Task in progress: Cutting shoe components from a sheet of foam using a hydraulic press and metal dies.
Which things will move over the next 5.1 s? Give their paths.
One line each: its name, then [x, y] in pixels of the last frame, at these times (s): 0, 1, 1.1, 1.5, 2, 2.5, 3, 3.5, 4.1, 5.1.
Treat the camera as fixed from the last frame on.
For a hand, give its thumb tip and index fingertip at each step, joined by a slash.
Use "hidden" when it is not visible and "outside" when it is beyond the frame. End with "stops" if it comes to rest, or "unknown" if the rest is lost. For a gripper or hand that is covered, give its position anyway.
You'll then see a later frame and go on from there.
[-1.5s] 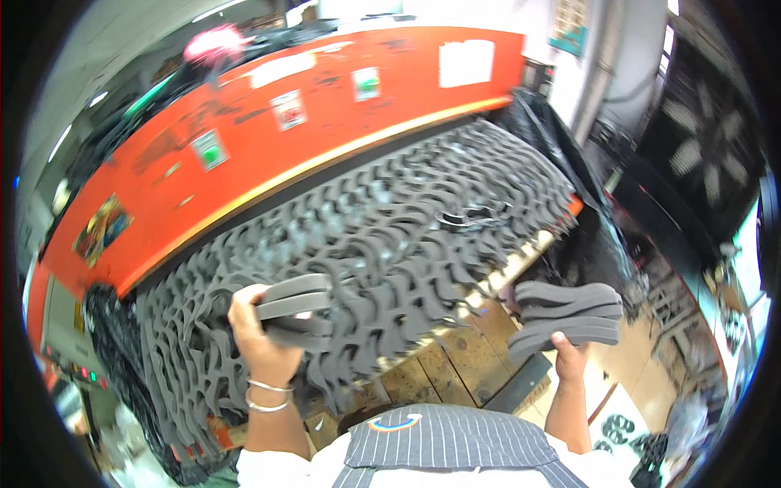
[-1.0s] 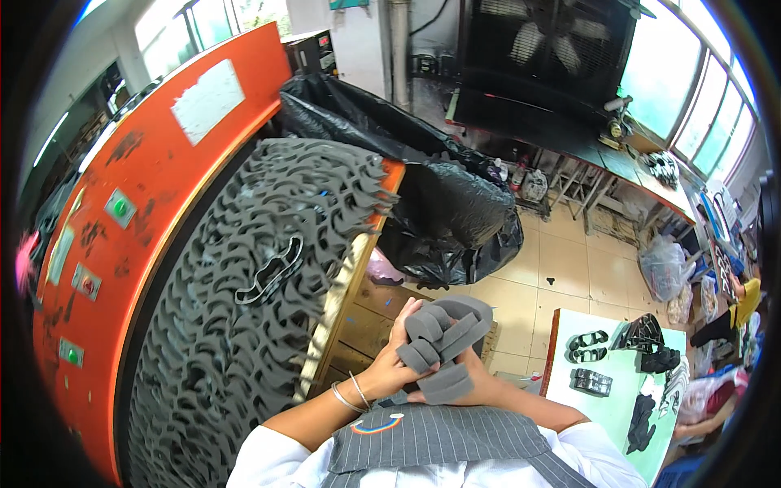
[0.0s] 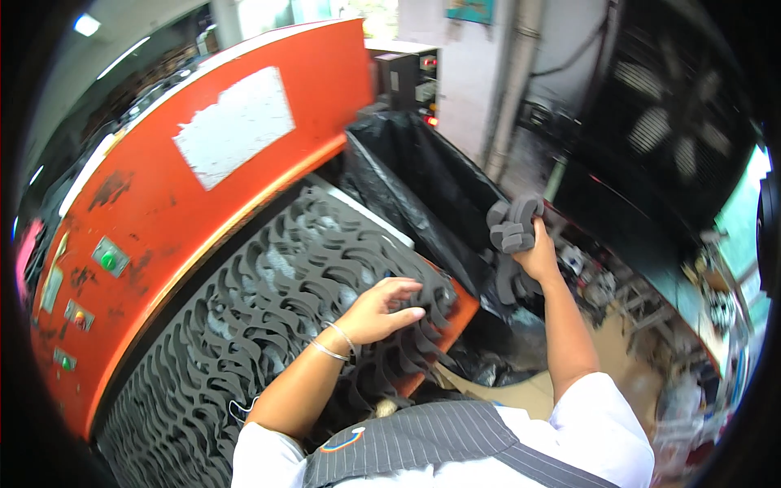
curved metal cutting die: [244, 411] [244, 411] [244, 411] [244, 411] [281, 413] [105, 449] [273, 318] [259, 331] stops
perforated grey foam scrap sheet: [256, 342] [256, 342] [256, 342] [256, 342] [257, 387] [256, 425] [276, 436] [273, 431] [221, 436] [247, 443]
small torn grey foam scrap: hidden [348, 258] [371, 285] [362, 225] hidden hidden hidden hidden hidden hidden
left hand: [417, 314]/[417, 286] [269, 237]/[257, 223] [273, 234]/[258, 221] [267, 348]/[248, 335] [304, 421]/[271, 402] [143, 447]/[125, 430] [277, 333]/[255, 306] [209, 380]/[193, 376] outside [120, 460]/[117, 456]
right hand: [512, 255]/[529, 216] [359, 258]/[353, 246] [392, 288]/[381, 273] [366, 255]/[355, 247] [278, 255]/[298, 239] [260, 423]/[262, 405] [259, 466]/[271, 444] [218, 397]/[226, 357] [148, 436]/[151, 419] [166, 447]/[174, 428]

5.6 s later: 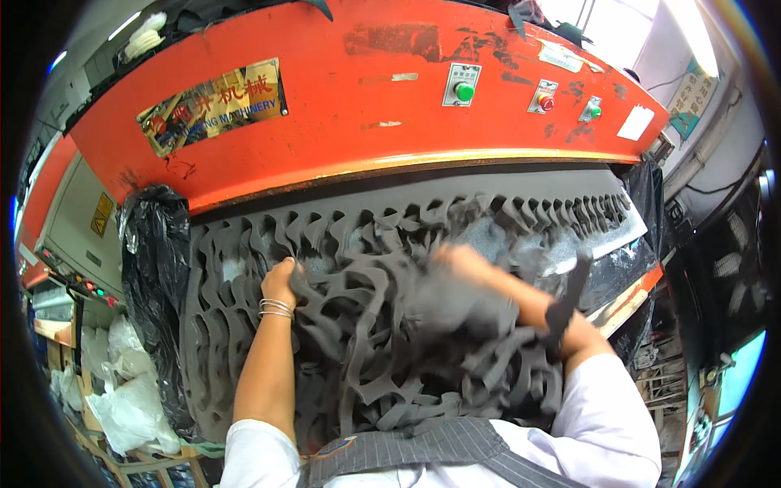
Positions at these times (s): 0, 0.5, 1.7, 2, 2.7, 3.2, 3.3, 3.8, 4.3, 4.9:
perforated grey foam scrap sheet: [390, 342] [358, 357] [359, 364] [358, 376] [341, 361] [319, 337] [319, 330] [318, 347] [302, 366] [343, 367]
left hand: [306, 269]/[294, 268] [318, 353]/[318, 332] [301, 318]/[284, 316] [254, 287]/[243, 280] [215, 291]/[202, 297] [213, 296]/[202, 290] [220, 294]/[208, 284] [258, 295]/[247, 298] [265, 322]/[264, 327] [331, 435]/[304, 424]
right hand: [437, 273]/[433, 265] [352, 268]/[368, 240] [355, 308]/[365, 294] [376, 320]/[385, 322] [326, 327]/[322, 314] [294, 269]/[278, 224] [302, 253]/[286, 220] [300, 235]/[296, 223] [221, 269]/[225, 261] [331, 289]/[307, 291]

